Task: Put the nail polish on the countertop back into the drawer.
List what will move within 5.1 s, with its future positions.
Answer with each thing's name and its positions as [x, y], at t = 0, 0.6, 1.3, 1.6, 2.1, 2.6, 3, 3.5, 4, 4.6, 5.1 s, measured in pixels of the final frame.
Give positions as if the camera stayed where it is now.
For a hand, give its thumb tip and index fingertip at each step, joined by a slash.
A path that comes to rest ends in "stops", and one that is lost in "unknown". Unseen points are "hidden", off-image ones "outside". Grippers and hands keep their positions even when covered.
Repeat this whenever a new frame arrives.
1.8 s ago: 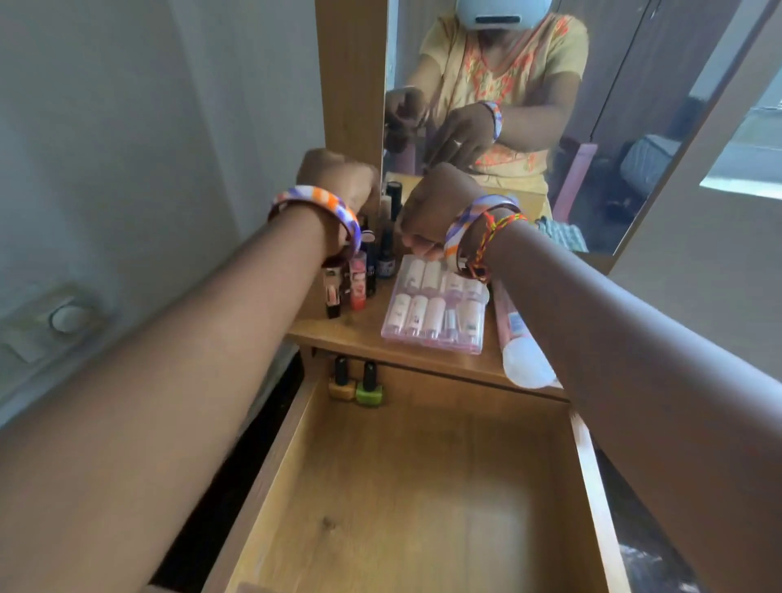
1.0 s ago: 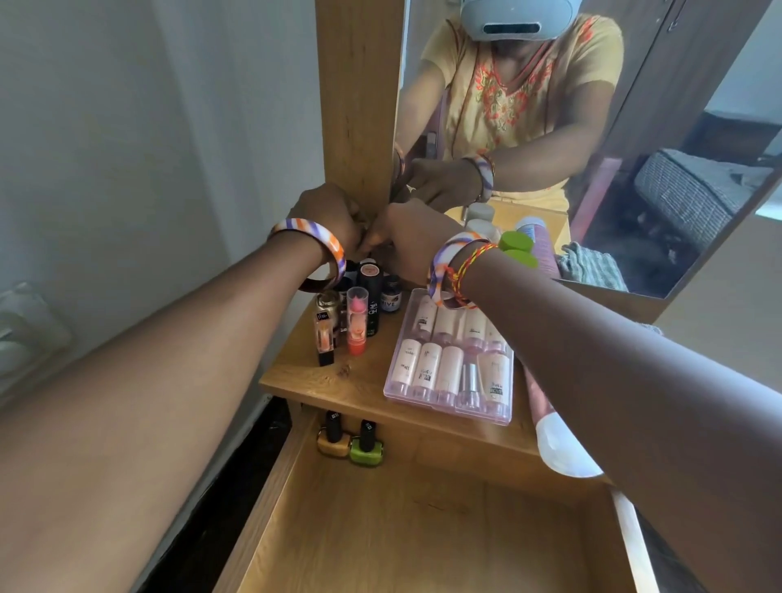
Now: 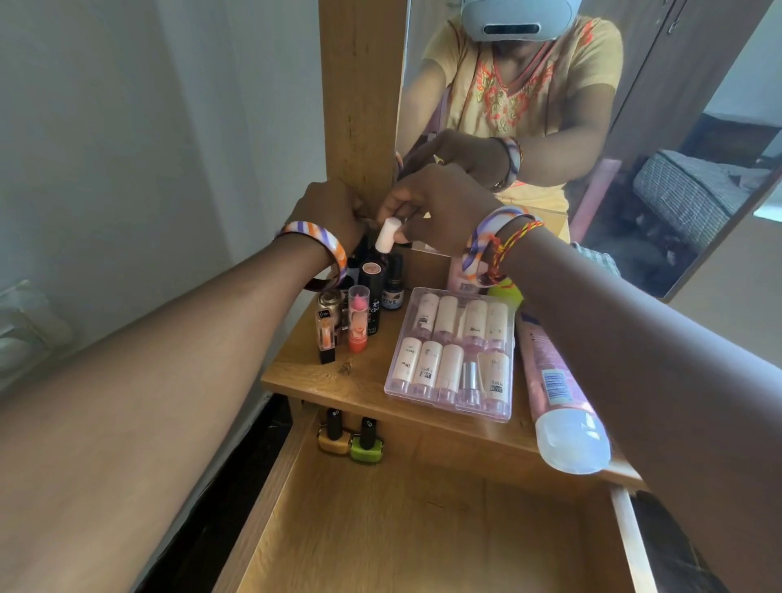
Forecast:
dark nail polish with white cap: [382, 245] [405, 218] [432, 228] [408, 378] [371, 465] [355, 466] stops
square beige nail polish with black cap: hidden hidden [369, 219] [356, 410] [330, 459] stops
black cosmetic tube with pink top label: [371, 297] [371, 297] [371, 297] [371, 297] [371, 297] [371, 297] [371, 297] [371, 297] [371, 297] [371, 297] [405, 244]
left hand: [363, 210]/[357, 221] [372, 223]/[362, 222] [380, 134]/[374, 115] [366, 357]/[367, 326] [330, 439]/[334, 413] [327, 428]/[333, 404] [322, 426]/[334, 405] [346, 403]/[345, 389] [346, 227]/[345, 226] [348, 262]/[348, 259] [346, 187]/[349, 174]
right hand: [397, 228]/[378, 216] [426, 201]/[411, 180] [438, 198]/[457, 193] [421, 365]/[416, 361] [378, 459]/[372, 440] [358, 451]/[364, 443] [364, 453]/[362, 434] [363, 450]/[359, 420] [435, 243]/[404, 227] [381, 274]/[354, 245] [429, 214]/[406, 202]

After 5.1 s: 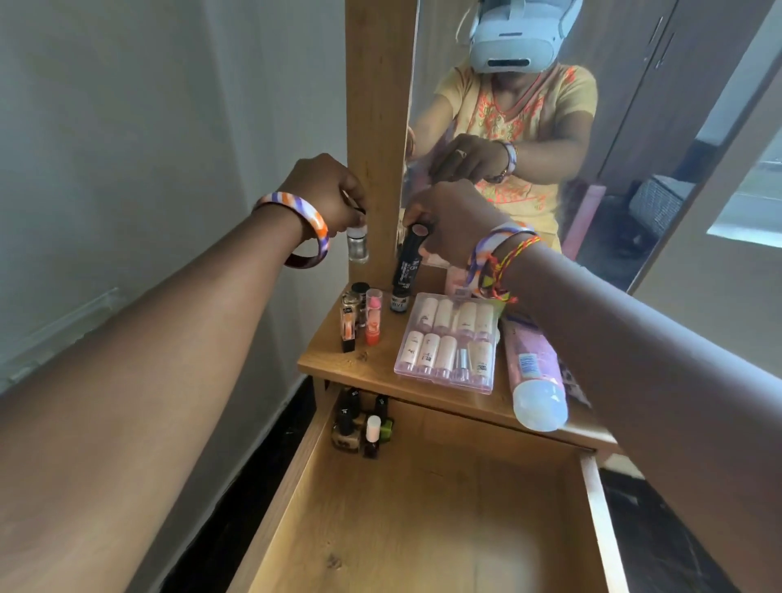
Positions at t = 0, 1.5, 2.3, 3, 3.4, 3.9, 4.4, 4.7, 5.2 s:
clear nail polish with silver band: [358, 238] [327, 465] [328, 473] [327, 473] [326, 473] [326, 476] [327, 475] [330, 465] [330, 465]
black cosmetic tube with pink top label: [409, 256] [353, 474] stops
left hand: [365, 214]/[367, 204] [327, 442]/[336, 439] [329, 454]/[330, 439] [327, 447]/[330, 440] [325, 442]/[330, 439] [327, 451]/[332, 439] [329, 442]/[340, 433] [320, 440]/[345, 419] [347, 260]/[351, 256]
right hand: [427, 233]/[410, 225] [359, 464]/[353, 431] [346, 469]/[348, 431] [346, 473]/[347, 434] [344, 478]/[346, 431] [352, 479]/[351, 433] [352, 480]/[351, 431] [356, 479]/[355, 423] [412, 266]/[401, 261]

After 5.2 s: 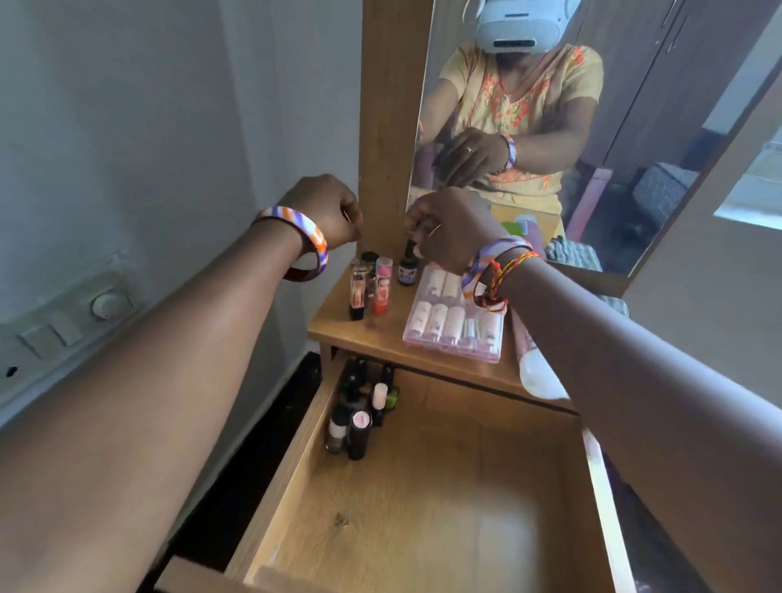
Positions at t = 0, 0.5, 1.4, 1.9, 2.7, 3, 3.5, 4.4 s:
nail polish with gold cap: [359, 271] [359, 273] [351, 218] [341, 407] [327, 461] [328, 461] [326, 453] [327, 448]
rose nail polish with black cap: [369, 273] [371, 271] [388, 215] [384, 410] [353, 462] [351, 461] stops
left hand: [359, 226]/[362, 223] [370, 269]/[346, 265] [353, 197]/[345, 190] [348, 380]/[354, 368] [321, 427]/[331, 427] [331, 432]/[334, 429] [339, 432]/[339, 417] [370, 292]/[363, 270]
right hand: [424, 233]/[413, 229] [387, 253]/[357, 240] [399, 193]/[385, 175] [384, 379]/[375, 362] [363, 447]/[365, 441] [365, 454]/[363, 450] [359, 476]/[369, 459] [383, 296]/[367, 249]

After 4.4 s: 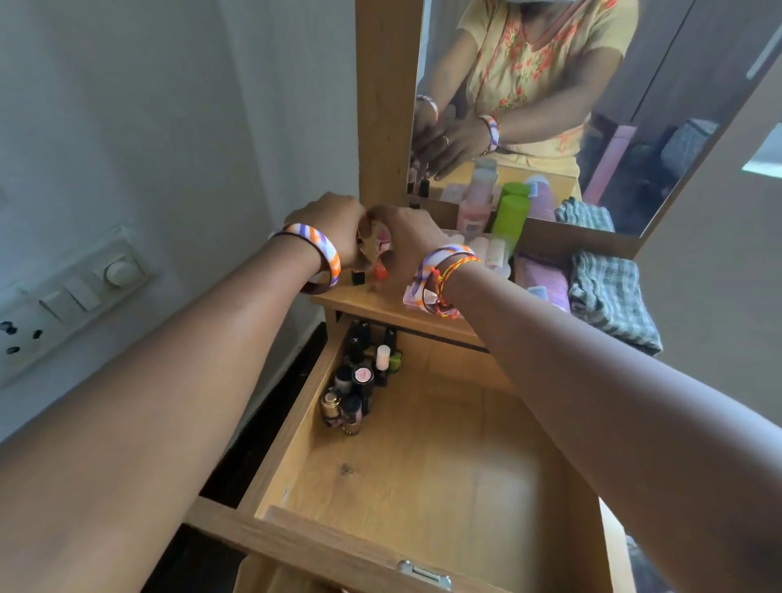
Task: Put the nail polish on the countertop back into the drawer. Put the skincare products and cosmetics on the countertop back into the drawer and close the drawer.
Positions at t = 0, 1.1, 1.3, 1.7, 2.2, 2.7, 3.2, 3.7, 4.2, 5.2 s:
lipstick with black base and clear cap: [359, 264] [329, 425] [323, 432] [321, 433] [318, 440] [319, 435] [316, 442] [315, 433] stops
pink and orange lip balm: [381, 253] [370, 434] [356, 436] [339, 435] [338, 432] [335, 435] stops
pink bottle with white cap: [475, 207] [475, 207] [475, 207] [475, 207] [475, 207] [475, 207] [475, 207] [475, 207] [475, 207] [482, 169]
lime green bottle: [510, 219] [510, 219] [510, 219] [510, 219] [510, 219] [510, 219] [510, 219] [510, 219] [510, 219] [524, 182]
left hand: [369, 257]/[362, 236] [331, 429]/[338, 403] [316, 428]/[329, 413] [313, 414]/[324, 421] [345, 412]/[325, 407] [338, 404]/[327, 395] [320, 406]/[321, 406] [405, 250]/[415, 244] [454, 192]/[451, 167] [493, 131]/[482, 106]
right hand: [382, 261]/[366, 213] [381, 425]/[370, 408] [359, 430]/[358, 412] [345, 420]/[343, 404] [344, 423]/[341, 400] [336, 422]/[337, 398] [334, 426]/[337, 396] [431, 269]/[420, 256] [507, 174]/[488, 134] [524, 161]/[518, 137]

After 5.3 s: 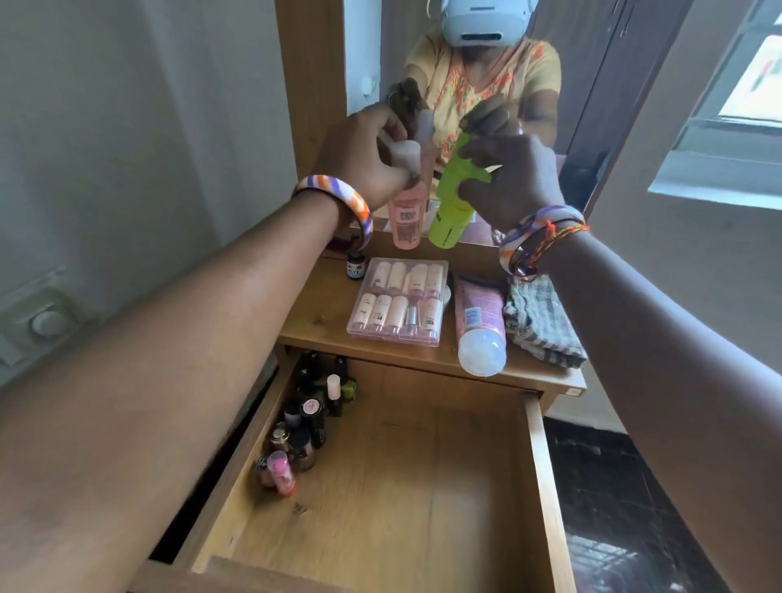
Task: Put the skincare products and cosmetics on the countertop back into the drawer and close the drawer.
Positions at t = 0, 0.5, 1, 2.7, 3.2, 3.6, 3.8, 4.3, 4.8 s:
pink bottle with white cap: [407, 198] [435, 367] [451, 455] [506, 526] [502, 545] [501, 532] [500, 526] [501, 495] [501, 495]
lime green bottle: [457, 204] [490, 352] [513, 449] [505, 427] stops
large pink tube with clear cap: [479, 323] [479, 323] [479, 323] [479, 323] [479, 323] [479, 323] [479, 323] [479, 323] [478, 306]
left hand: [416, 166]/[405, 138] [444, 339]/[457, 312] [457, 446]/[458, 413] [498, 573]/[498, 509] [485, 539]/[470, 520] unknown
right hand: [455, 181]/[450, 157] [491, 316]/[486, 296] [518, 438]/[495, 397] [528, 428]/[517, 399] [498, 506]/[491, 492] unknown

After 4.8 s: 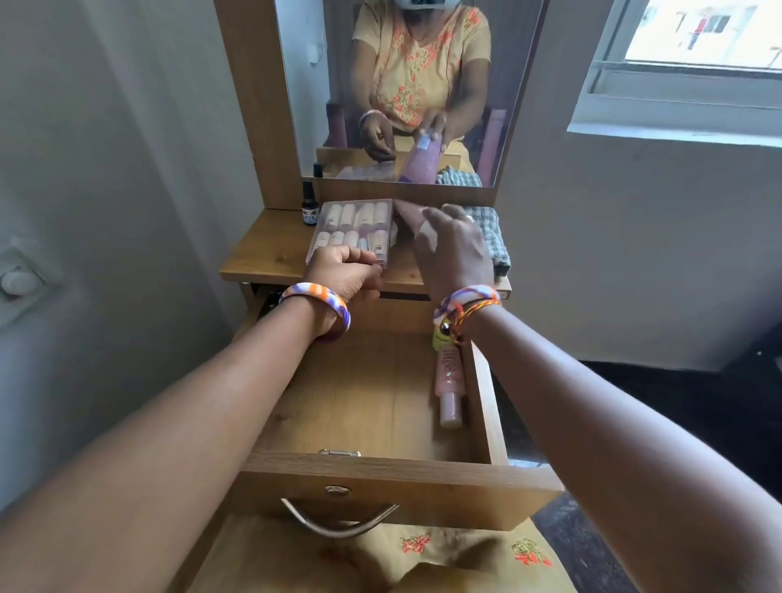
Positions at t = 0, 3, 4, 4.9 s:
large pink tube with clear cap: [417, 227] [385, 439] stops
clear plastic case of cosmetic tubes: [352, 231] [344, 215] [387, 373] [394, 365]
left hand: [380, 274]/[379, 264] [307, 232]/[308, 225] [356, 396]/[352, 393] [371, 400]/[354, 365]
right hand: [427, 224]/[426, 209] [370, 238]/[380, 224] [430, 382]/[430, 389] [410, 408]/[422, 402]

